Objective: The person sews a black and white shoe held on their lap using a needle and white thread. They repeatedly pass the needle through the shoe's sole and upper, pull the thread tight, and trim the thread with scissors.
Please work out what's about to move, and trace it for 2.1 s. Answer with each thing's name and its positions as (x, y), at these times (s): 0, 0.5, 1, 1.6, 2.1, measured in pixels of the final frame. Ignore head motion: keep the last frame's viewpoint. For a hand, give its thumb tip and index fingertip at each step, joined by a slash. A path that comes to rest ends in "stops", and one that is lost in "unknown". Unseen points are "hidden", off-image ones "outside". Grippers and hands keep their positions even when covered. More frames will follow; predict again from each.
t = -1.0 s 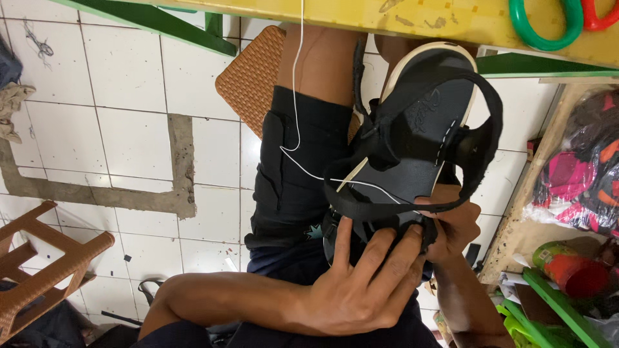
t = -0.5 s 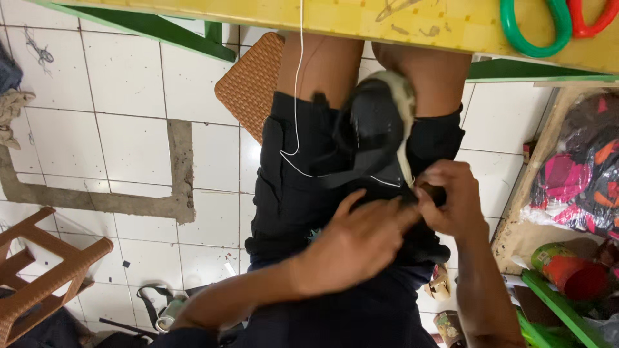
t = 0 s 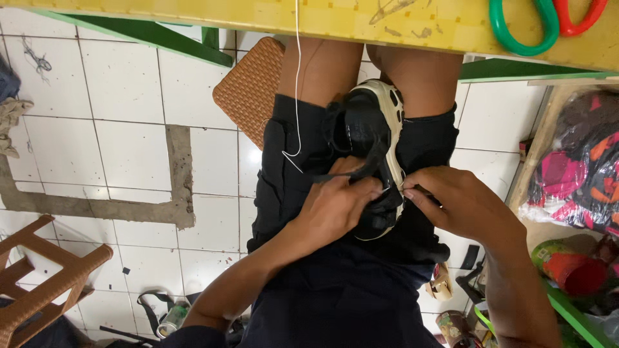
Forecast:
white thread: (297, 106) (297, 103) (303, 103) (331, 100) (327, 102)
sewing needle: hidden hidden (392, 190) (444, 187) hidden
left hand: (372, 189)/(376, 188) (380, 192)/(391, 185) (378, 199)/(387, 186) (380, 194)/(385, 181) (351, 192)/(370, 184)
right hand: (408, 190)/(407, 190) (407, 193)/(412, 198) (405, 188)/(416, 197) (455, 191)/(448, 191) (421, 214)/(418, 192)

